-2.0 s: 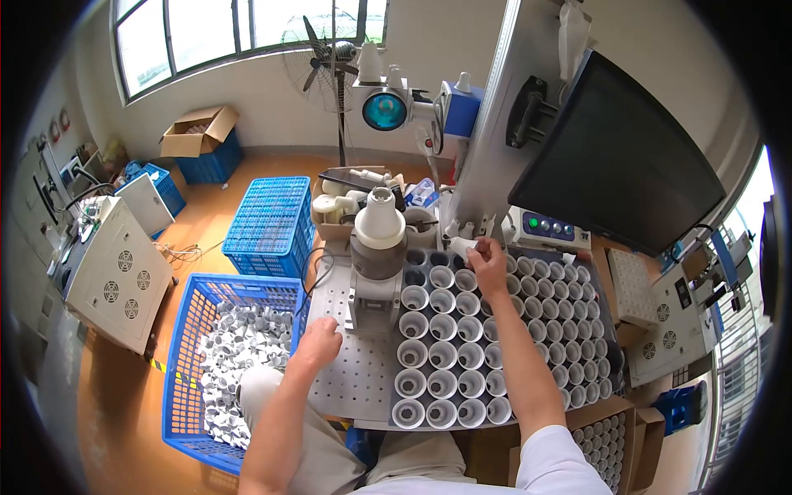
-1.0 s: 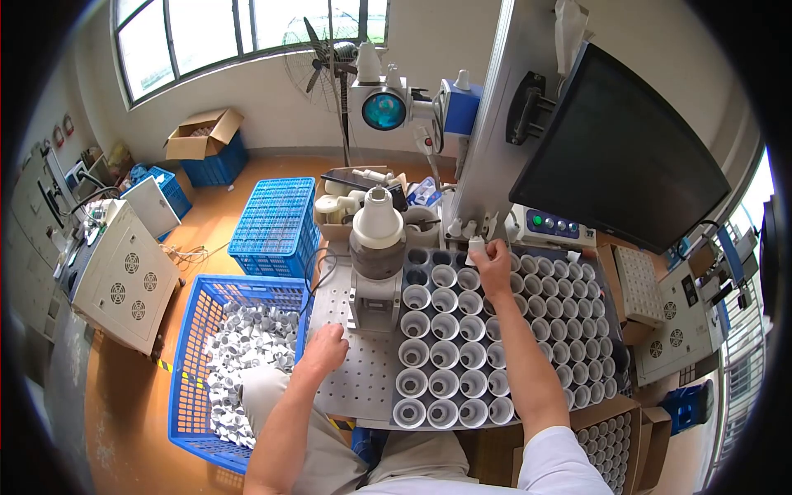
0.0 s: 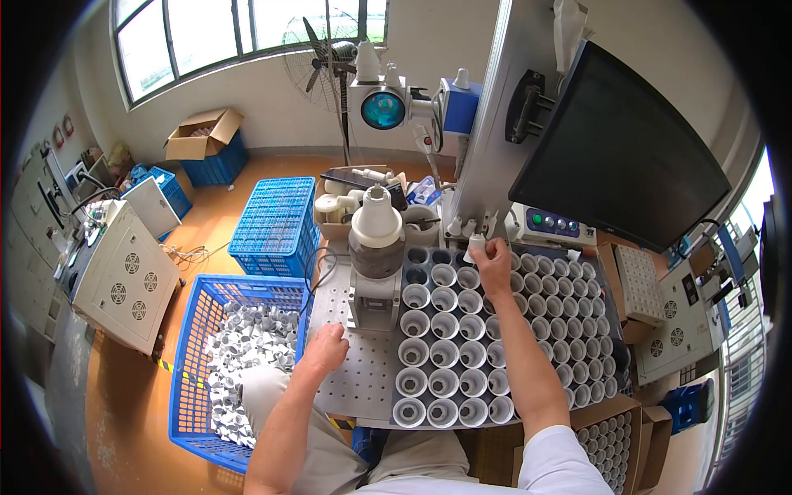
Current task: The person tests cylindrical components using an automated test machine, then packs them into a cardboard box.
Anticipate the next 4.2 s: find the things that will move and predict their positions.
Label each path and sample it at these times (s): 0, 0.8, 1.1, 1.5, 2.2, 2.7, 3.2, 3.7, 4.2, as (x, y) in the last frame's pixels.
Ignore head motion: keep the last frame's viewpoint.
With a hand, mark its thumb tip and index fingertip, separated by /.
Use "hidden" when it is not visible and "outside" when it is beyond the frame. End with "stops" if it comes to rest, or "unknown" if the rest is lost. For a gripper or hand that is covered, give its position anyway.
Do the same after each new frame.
white plastic cylindrical socket: (478, 249) (412, 198) (377, 210) stops
white plastic cylindrical socket: (443, 275) (443, 275) (443, 275) (443, 275) (471, 248) (468, 248) (467, 248) (467, 249) (478, 239)
left hand: (344, 341)/(338, 338) (337, 189)/(355, 199) (257, 293)/(255, 291) (297, 317)/(295, 314) (301, 323)/(300, 322) (301, 325)/(299, 323) (298, 325)/(296, 322) (299, 326)/(296, 323) (286, 284)/(286, 283)
right hand: (473, 248)/(488, 255) (406, 206)/(430, 211) (377, 225)/(399, 226) (431, 281)/(448, 262) (481, 238)/(475, 242) (482, 241)/(476, 242) (480, 242)/(476, 242) (479, 242)/(476, 242) (491, 236)/(487, 233)

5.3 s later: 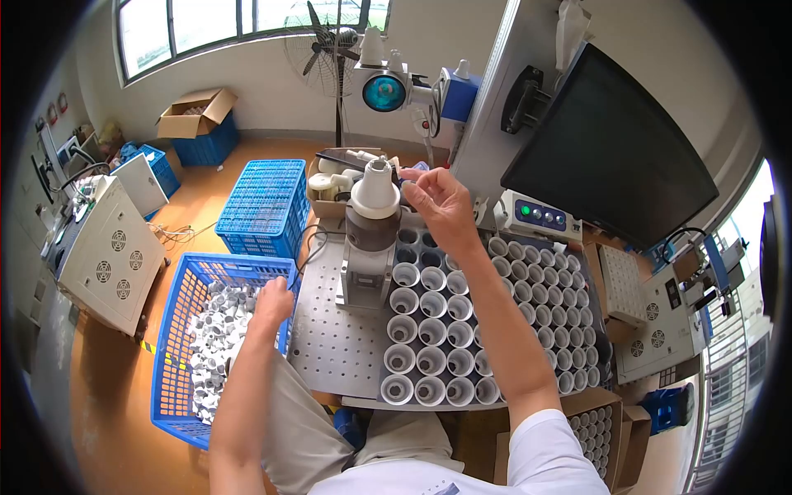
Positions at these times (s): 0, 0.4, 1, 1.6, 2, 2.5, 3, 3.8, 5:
white plastic cylindrical socket: (377, 181) (377, 181) (377, 181) (377, 181) (377, 181) (377, 181) (377, 181) (315, 184) hidden
white plastic cylindrical socket: (456, 259) (456, 259) (447, 233) (448, 235) (449, 235) (447, 235) (448, 235) (383, 181) (368, 181)
white plastic cylindrical socket: hidden hidden hidden hidden hidden hidden hidden (485, 262) (463, 234)
right hand: (408, 190)/(419, 194) (443, 266)/(455, 247) (443, 240)/(457, 235) (444, 242)/(462, 245) (445, 241)/(462, 245) (443, 241)/(462, 246) (444, 241)/(461, 246) (386, 184)/(411, 197) (456, 239)/(469, 232)

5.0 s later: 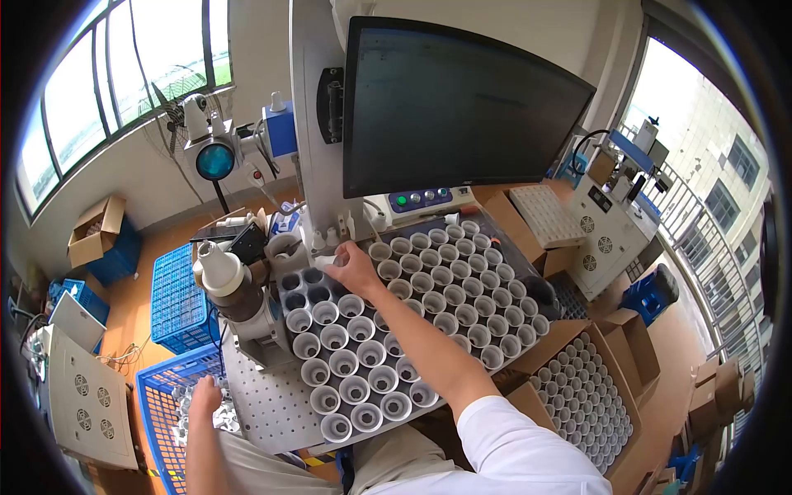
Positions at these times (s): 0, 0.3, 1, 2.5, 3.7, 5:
white plastic cylindrical socket: (327, 262) (332, 259) (334, 261) (331, 261) (214, 262) (214, 262)
white plastic cylindrical socket: (298, 321) (298, 321) (298, 321) (298, 321) (297, 321) (331, 261)
left hand: (212, 388)/(212, 386) (211, 388)/(213, 388) (208, 388)/(209, 386) (206, 375)/(204, 375) (207, 372)/(205, 370) (218, 387)/(217, 386)
right hand: (327, 267)/(339, 254) (331, 268)/(345, 261) (330, 269)/(345, 265) (331, 268)/(346, 265) (281, 316)/(291, 298) (326, 272)/(342, 265)

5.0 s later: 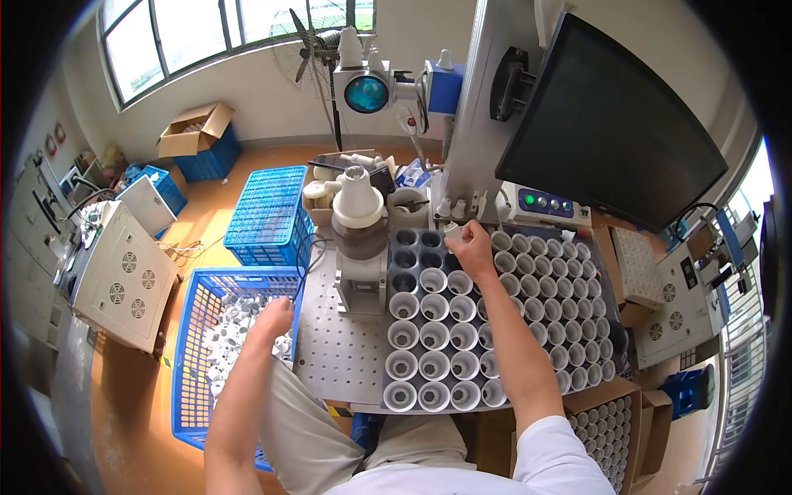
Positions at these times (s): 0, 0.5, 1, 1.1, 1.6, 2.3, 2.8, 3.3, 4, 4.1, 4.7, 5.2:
white plastic cylindrical socket: (356, 187) (356, 187) (356, 187) (356, 187) (356, 187) (356, 187) (356, 187) (201, 271) hidden hidden hidden hidden
white plastic cylindrical socket: (453, 233) (452, 232) (452, 232) (454, 233) (453, 232) (456, 232) (462, 222) (356, 188) stops
white plastic cylindrical socket: (433, 281) (433, 281) (433, 281) (433, 281) (433, 281) (433, 281) (433, 281) (432, 279) (431, 277) (434, 266) (450, 239) (449, 238)
left hand: (286, 312)/(285, 311) (285, 313)/(285, 312) (272, 313)/(275, 312) (271, 314)/(274, 311) (271, 318)/(272, 309) (253, 296)/(251, 290) (283, 161)/(294, 164) (181, 253)/(194, 263) (310, 304)/(306, 303) (307, 305)/(302, 304) (316, 303)/(313, 301) (313, 315)/(310, 313)
right hand: (450, 241)/(467, 241) (447, 240)/(465, 242) (454, 240)/(468, 240) (455, 239)/(469, 240) (459, 239)/(466, 236) (459, 237)/(470, 238) (458, 222)/(472, 229) (345, 203)/(375, 211) (419, 286)/(436, 267) (431, 265)/(439, 246) (446, 245)/(462, 240) (447, 244)/(462, 239)

